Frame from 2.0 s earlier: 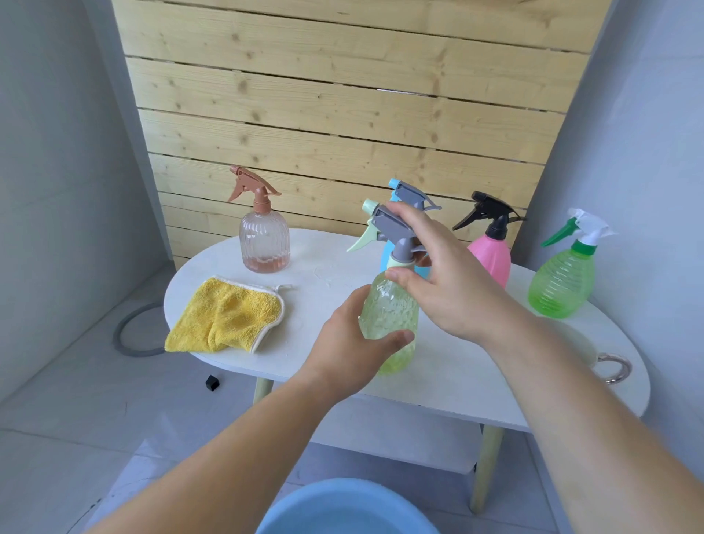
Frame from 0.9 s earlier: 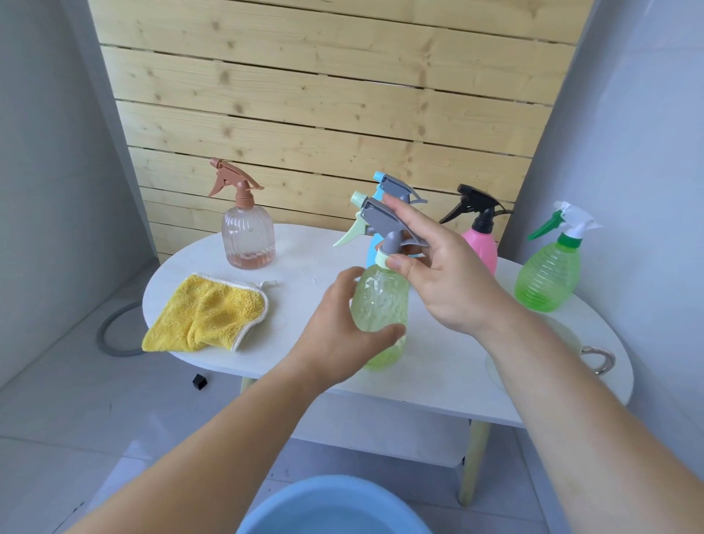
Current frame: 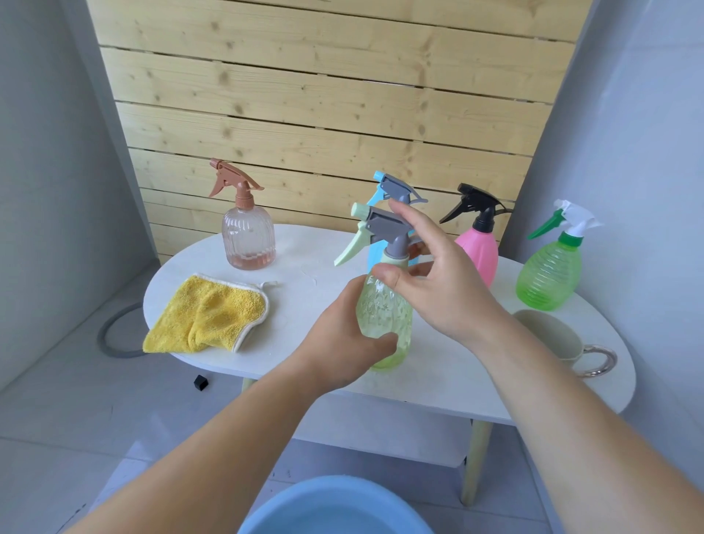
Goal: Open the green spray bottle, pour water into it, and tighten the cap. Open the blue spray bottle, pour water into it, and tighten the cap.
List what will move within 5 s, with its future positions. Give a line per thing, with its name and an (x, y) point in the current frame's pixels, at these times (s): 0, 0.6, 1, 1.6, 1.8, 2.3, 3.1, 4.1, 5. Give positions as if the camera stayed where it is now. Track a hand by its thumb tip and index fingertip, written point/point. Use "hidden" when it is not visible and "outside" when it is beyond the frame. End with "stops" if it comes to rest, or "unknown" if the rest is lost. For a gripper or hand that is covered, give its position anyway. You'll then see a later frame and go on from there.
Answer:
pale green textured spray bottle: (385, 310) (384, 310) (384, 309) (375, 307) (341, 269) (318, 232) stops
blue bottle body: (375, 254) (375, 254) (375, 254) (375, 254) (375, 254) (375, 254) (375, 254) (387, 269) (416, 470)
blue and gray spray head: (396, 189) (396, 189) (396, 189) (396, 189) (396, 189) (396, 189) (396, 189) (414, 193) (458, 316)
left hand: (393, 338)/(380, 282) (395, 337)/(379, 284) (393, 340)/(371, 282) (390, 349)/(364, 299) (353, 314)/(331, 267) (322, 264)/(312, 227) (329, 260)/(298, 232) (406, 309)/(370, 239) (428, 503)/(388, 386)
right hand: (376, 264)/(387, 201) (388, 262)/(388, 207) (370, 268)/(402, 196) (415, 290)/(386, 298) (377, 269)/(355, 272) (342, 227)/(318, 233) (334, 227)/(333, 229) (401, 223)/(404, 229) (431, 353)/(430, 339)

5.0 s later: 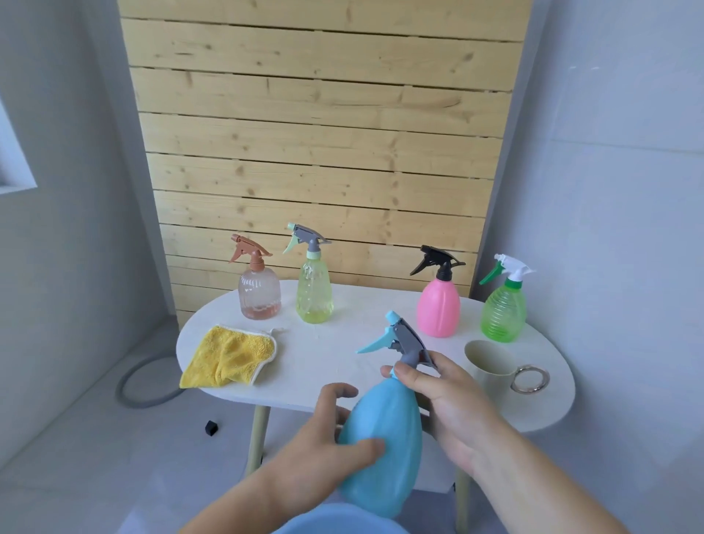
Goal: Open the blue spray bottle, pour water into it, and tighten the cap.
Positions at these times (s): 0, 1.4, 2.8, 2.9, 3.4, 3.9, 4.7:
blue bottle body: (382, 446) (374, 458) (324, 483) (325, 482) (369, 465) (407, 480) outside
blue and gray spray head: (404, 340) (387, 357) (392, 366) stops
cream mug with gold handle: (488, 372) (488, 372) (488, 372) (488, 372) (488, 372) (479, 373) (380, 501)
left hand: (386, 460)/(366, 397) (397, 479)/(365, 424) (336, 496)/(323, 450) (337, 494)/(326, 451) (384, 483)/(372, 430) (425, 506)/(411, 442) outside
right hand: (391, 368)/(394, 361) (376, 382)/(382, 374) (394, 364)/(394, 377) (394, 361)/(396, 375) (453, 333)/(453, 341) (524, 368)/(527, 381) (420, 493)/(429, 533)

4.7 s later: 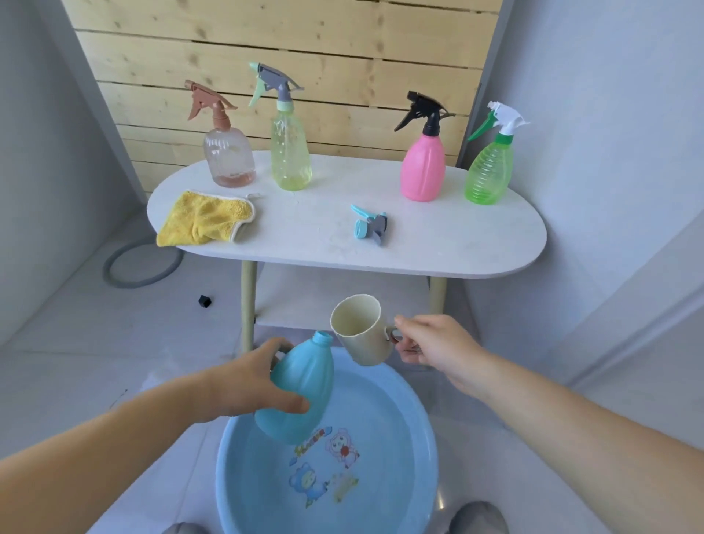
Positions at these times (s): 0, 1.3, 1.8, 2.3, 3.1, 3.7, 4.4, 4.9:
blue bottle body: (297, 389) (295, 440) (290, 424) (280, 393) (299, 362) (301, 360) (304, 364) (306, 366)
cream mug with gold handle: (362, 329) (355, 404) (346, 401) (340, 333) (346, 270) (343, 272) (347, 270) (351, 264)
left hand: (306, 414)/(301, 360) (305, 461)/(296, 407) (300, 449)/(289, 396) (288, 421)/(281, 361) (308, 396)/(301, 327) (310, 393)/(302, 328) (314, 398)/(305, 332) (315, 397)/(306, 334)
right hand: (397, 318)/(403, 345) (365, 412)/(382, 426) (363, 398)/(378, 418) (375, 331)/(377, 356) (396, 280)/(394, 302) (389, 284)/(391, 307) (391, 286)/(386, 299) (391, 281)/(393, 298)

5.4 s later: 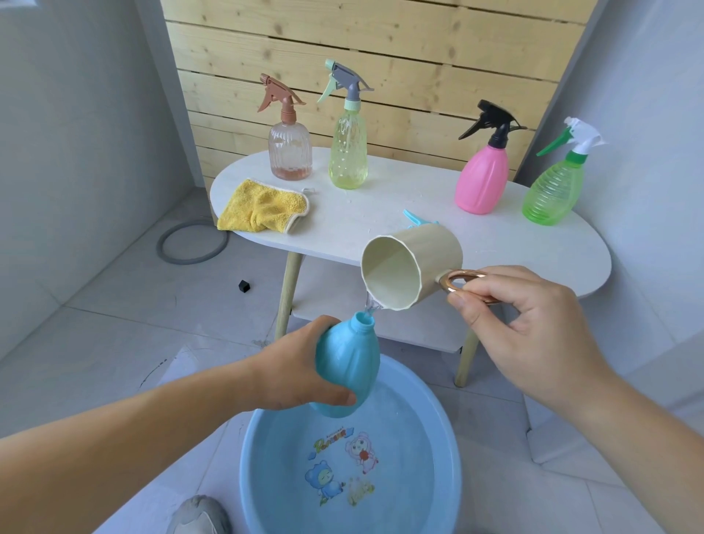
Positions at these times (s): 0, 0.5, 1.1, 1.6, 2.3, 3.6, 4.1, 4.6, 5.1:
blue bottle body: (347, 366) (346, 366) (349, 367) (342, 365) (334, 377) (317, 352) (315, 328) (340, 343) (345, 343)
cream mug with gold handle: (410, 266) (409, 264) (400, 263) (392, 276) (378, 394) (362, 395) (388, 319) (395, 272) (398, 270)
left hand: (352, 397)/(348, 335) (354, 400)/(349, 336) (356, 399)/(351, 336) (352, 401)/(346, 336) (341, 412)/(341, 348) (324, 385)/(322, 325) (325, 363)/(319, 303) (352, 378)/(343, 316) (356, 380)/(349, 313)
right hand: (458, 293)/(458, 309) (456, 294)/(458, 310) (451, 301)/(452, 314) (434, 304)/(434, 327) (392, 391)/(398, 415) (386, 396)/(387, 415) (434, 325)/(439, 360) (453, 285)/(451, 320) (451, 288)/(446, 312)

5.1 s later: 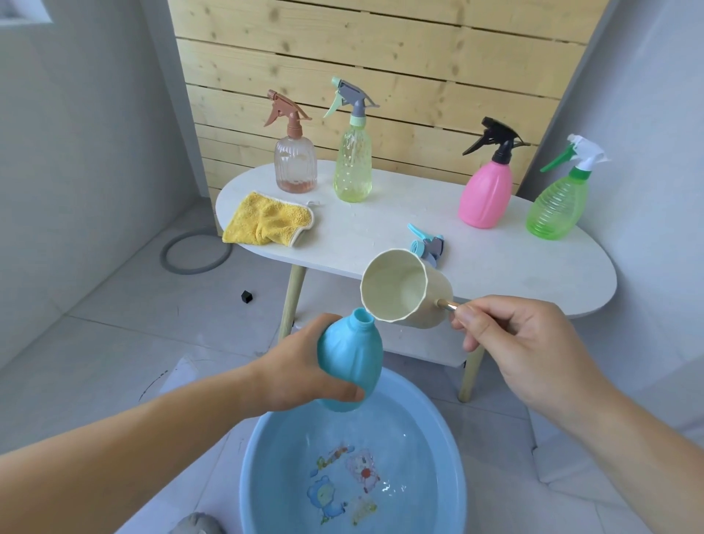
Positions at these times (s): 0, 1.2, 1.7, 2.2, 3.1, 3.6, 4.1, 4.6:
right hand: (459, 307)/(454, 332) (462, 309)/(453, 324) (460, 311)/(452, 320) (462, 314)/(452, 318) (459, 312)/(459, 330) (458, 314)/(452, 328) (454, 319)/(460, 340) (450, 325)/(452, 341)

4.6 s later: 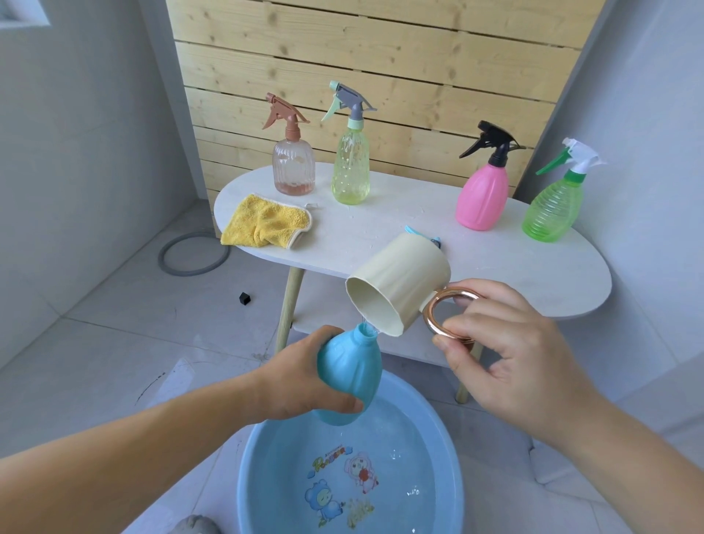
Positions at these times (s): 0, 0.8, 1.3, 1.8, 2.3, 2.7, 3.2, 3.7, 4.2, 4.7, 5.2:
blue bottle body: (349, 373) (335, 375) (344, 386) (337, 387) (333, 384) (336, 374) (342, 370) (349, 369) stops
cream mug with gold handle: (398, 284) (391, 347) (384, 423) (382, 423) (369, 427) (381, 384) (405, 316) (404, 297) (405, 294) (409, 288) (412, 285)
left hand: (359, 409)/(354, 343) (348, 410)/(342, 343) (353, 419)/(350, 358) (344, 422)/(345, 365) (344, 417)/(340, 362) (351, 410)/(344, 348) (359, 406)/(348, 342) (366, 401)/(353, 339) stops
right hand: (446, 327)/(448, 343) (427, 349)/(417, 372) (392, 428)/(409, 451) (390, 439)/(406, 455) (388, 429)/(393, 454) (405, 385)/(404, 404) (461, 327)/(461, 364) (460, 313)/(453, 339) (456, 316)/(452, 335) (464, 314)/(455, 330) (462, 316)/(460, 332)

